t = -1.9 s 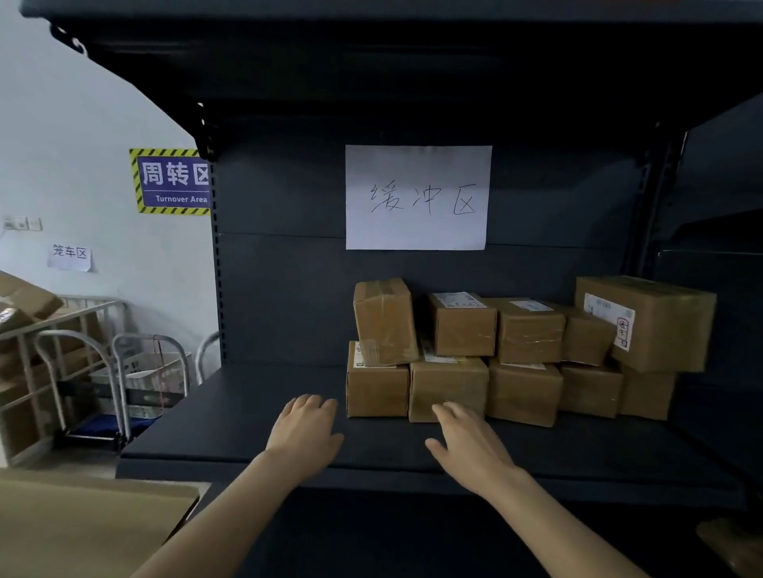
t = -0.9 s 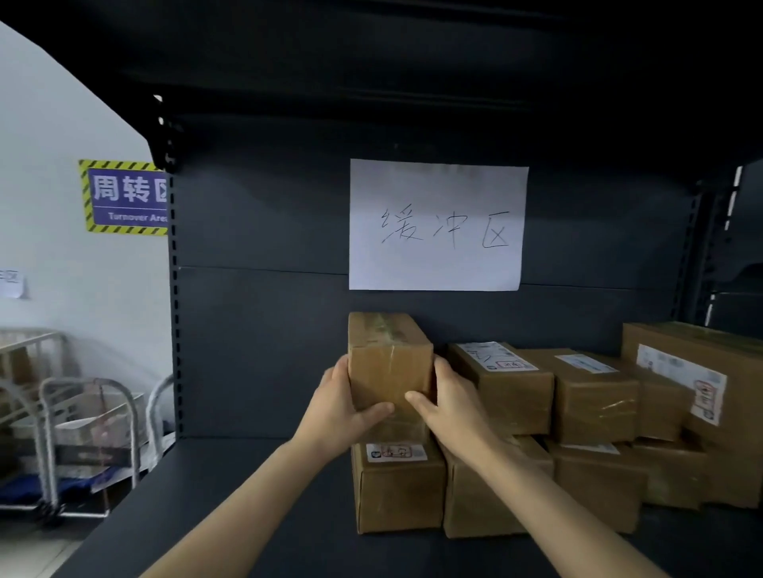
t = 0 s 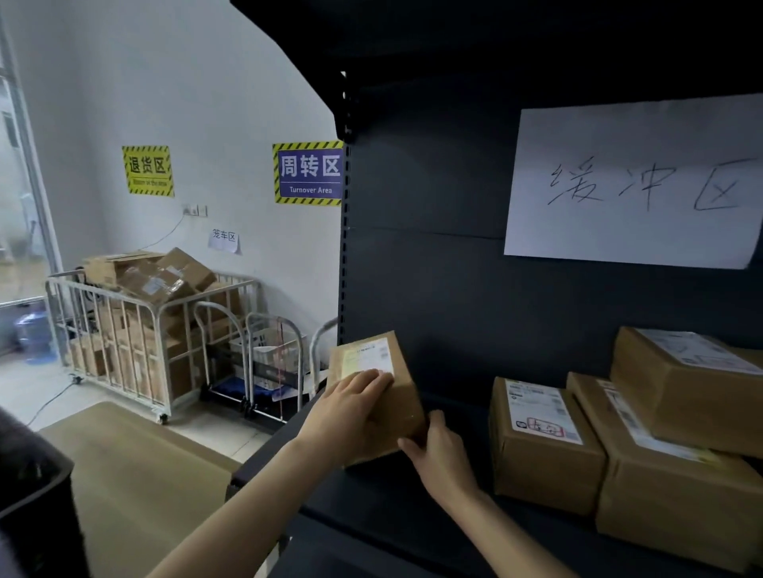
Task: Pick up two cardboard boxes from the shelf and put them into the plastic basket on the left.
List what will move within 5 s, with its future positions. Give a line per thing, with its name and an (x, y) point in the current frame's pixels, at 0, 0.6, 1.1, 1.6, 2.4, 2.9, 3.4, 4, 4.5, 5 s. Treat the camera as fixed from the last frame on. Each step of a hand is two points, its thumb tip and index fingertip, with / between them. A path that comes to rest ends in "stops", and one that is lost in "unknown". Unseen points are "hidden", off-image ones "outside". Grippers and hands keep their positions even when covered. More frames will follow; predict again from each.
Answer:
cardboard box with yellowish tape: (377, 393) (381, 402) (381, 402) (381, 402) (364, 393) (365, 390) (364, 391) (363, 379) (306, 400) (146, 468)
small cardboard box with white label: (545, 443) (545, 443) (548, 440) (483, 426) (449, 419) (440, 408) (441, 406) (451, 397) (422, 414) (299, 462)
left hand: (378, 417)/(393, 361) (434, 496)/(454, 438) (543, 464)/(540, 402) (477, 448)/(475, 393) (348, 410)/(317, 352) (347, 421)/(329, 375) (340, 364)/(348, 374) (333, 411)/(341, 382) (282, 456)/(277, 413) (87, 574)/(72, 511)
right hand: (399, 435)/(416, 426) (468, 438)/(471, 391) (567, 462)/(577, 415) (501, 444)/(502, 405) (466, 435)/(487, 395) (453, 431)/(468, 401) (452, 390)/(453, 397) (458, 425)/(471, 390) (436, 456)/(443, 410) (321, 508)/(325, 454)

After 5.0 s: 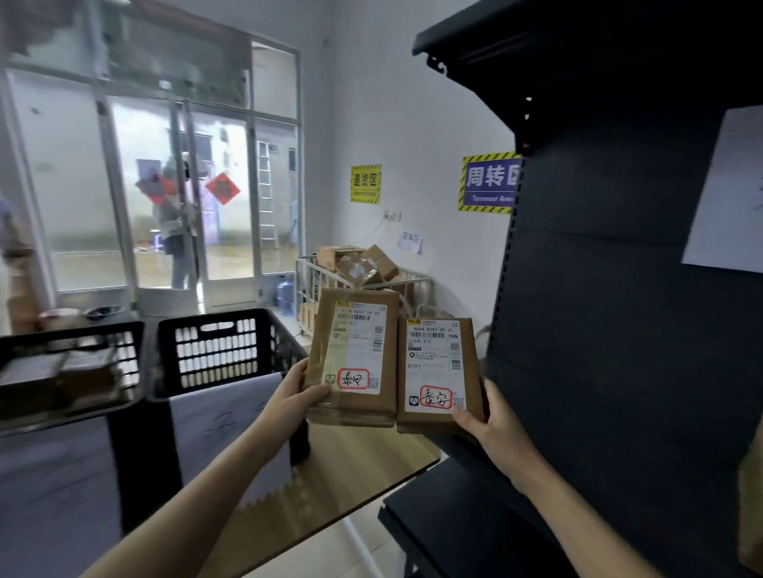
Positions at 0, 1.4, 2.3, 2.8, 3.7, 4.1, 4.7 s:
cardboard box with yellowish tape: (354, 356) outside outside outside outside outside outside
small cardboard box with white label: (439, 373) (17, 328) (56, 358) (73, 407) (72, 441) (67, 438) (62, 430)
left hand: (331, 384)/(326, 358) outside outside outside outside outside outside
right hand: (448, 408)/(457, 377) (55, 355)/(76, 322) (74, 391)/(86, 366) (80, 436)/(117, 409) (82, 466)/(116, 423) (80, 461)/(67, 439) (70, 452)/(84, 435)

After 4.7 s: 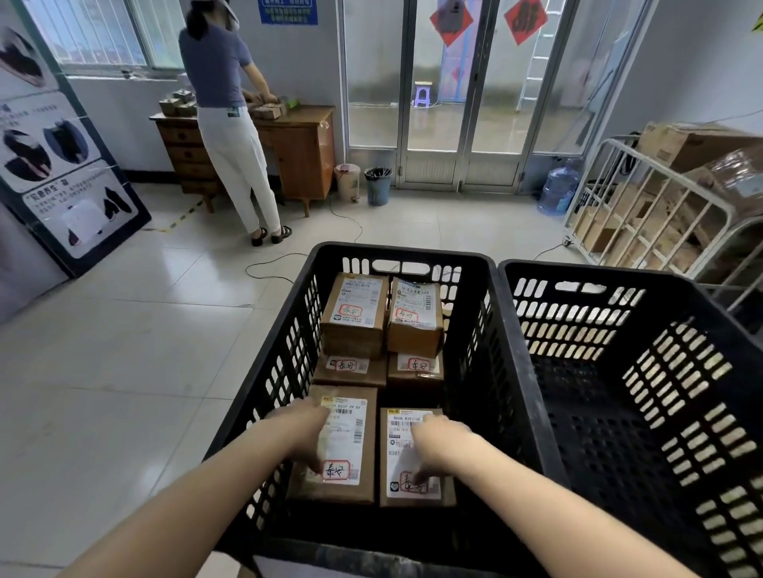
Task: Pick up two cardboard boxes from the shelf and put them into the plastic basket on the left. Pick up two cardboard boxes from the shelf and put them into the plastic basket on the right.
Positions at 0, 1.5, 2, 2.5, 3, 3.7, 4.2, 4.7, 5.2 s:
left hand: (325, 470)/(328, 414) outside/(499, 568) unknown
right hand: (412, 479)/(420, 437) outside unknown

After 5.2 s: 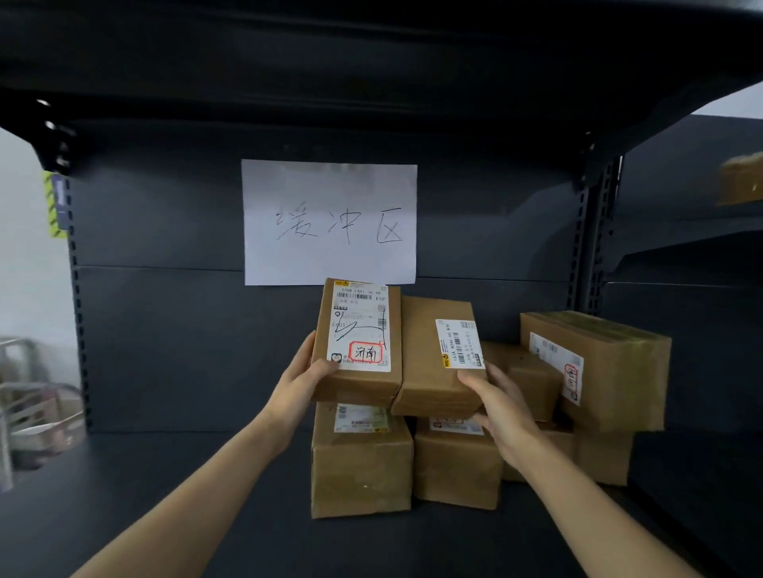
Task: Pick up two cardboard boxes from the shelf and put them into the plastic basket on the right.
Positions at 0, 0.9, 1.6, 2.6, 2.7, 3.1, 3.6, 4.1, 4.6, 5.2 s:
cardboard box with scribbled label: (359, 340) (63, 421) (87, 486) (91, 486) (90, 486) (96, 483) (92, 477) (82, 458) outside outside
narrow taped cardboard box: (439, 355) (225, 391) (217, 456) (221, 457) (223, 457) (218, 456) (216, 449) (220, 428) (166, 451) outside
left hand: (337, 356)/(330, 328) (32, 473)/(18, 425) (41, 478)/(41, 485) (48, 472)/(47, 474) (54, 472)/(52, 473) (66, 466)/(65, 464) (52, 487)/(56, 467) (35, 510)/(26, 466) outside unknown
right hand: (456, 372)/(464, 356) (207, 428)/(240, 390) (148, 473)/(209, 417) (174, 473)/(240, 405) (177, 476)/(243, 410) (172, 473)/(201, 411) (171, 480)/(197, 412) (168, 492)/(225, 407) (101, 542)/(160, 444) outside

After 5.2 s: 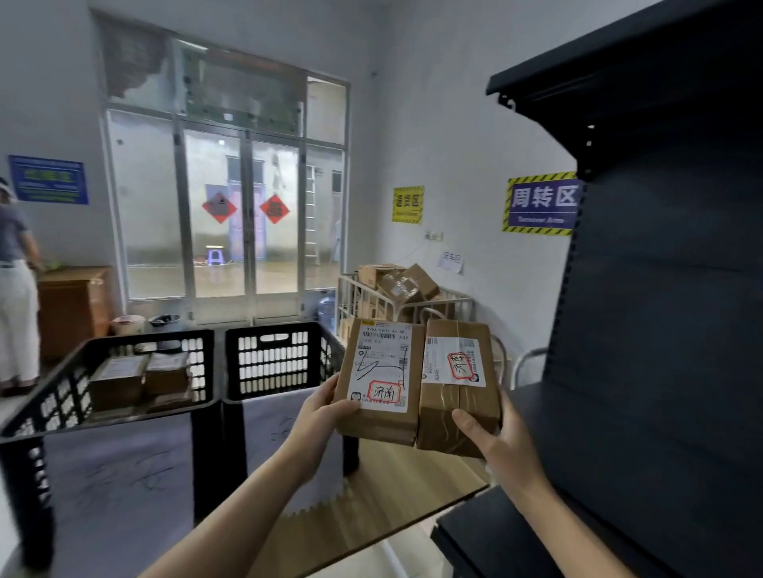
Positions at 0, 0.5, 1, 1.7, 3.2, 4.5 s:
cardboard box with scribbled label: (380, 379) (282, 337) (239, 322) (257, 327) (252, 391) (253, 386)
narrow taped cardboard box: (459, 385) (333, 332) (282, 315) (294, 317) (283, 377) (281, 374)
left hand: (359, 405)/(360, 373) (261, 354)/(265, 334) (223, 337)/(220, 319) (249, 339)/(242, 329) (244, 395)/(238, 393) (256, 387)/(249, 371)
right hand: (450, 414)/(464, 381) (327, 350)/(339, 329) (281, 325)/(290, 308) (295, 322)/(302, 313) (286, 385)/(290, 376) (293, 385)/(290, 372)

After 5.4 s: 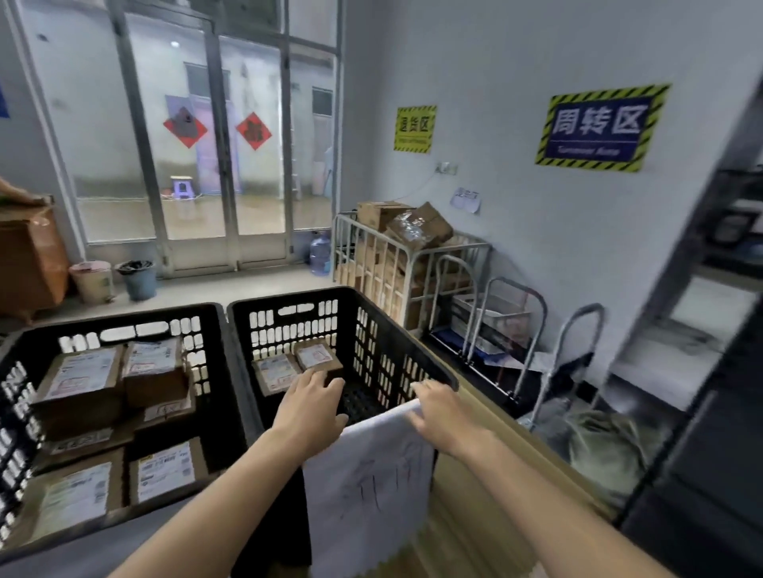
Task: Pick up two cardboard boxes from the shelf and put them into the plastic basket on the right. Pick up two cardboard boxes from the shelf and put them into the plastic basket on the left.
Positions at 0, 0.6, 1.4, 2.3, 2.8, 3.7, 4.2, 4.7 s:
left hand: (348, 407)/(342, 372) (634, 467)/(618, 413) unknown
right hand: (409, 405)/(412, 389) (711, 499)/(715, 464) unknown

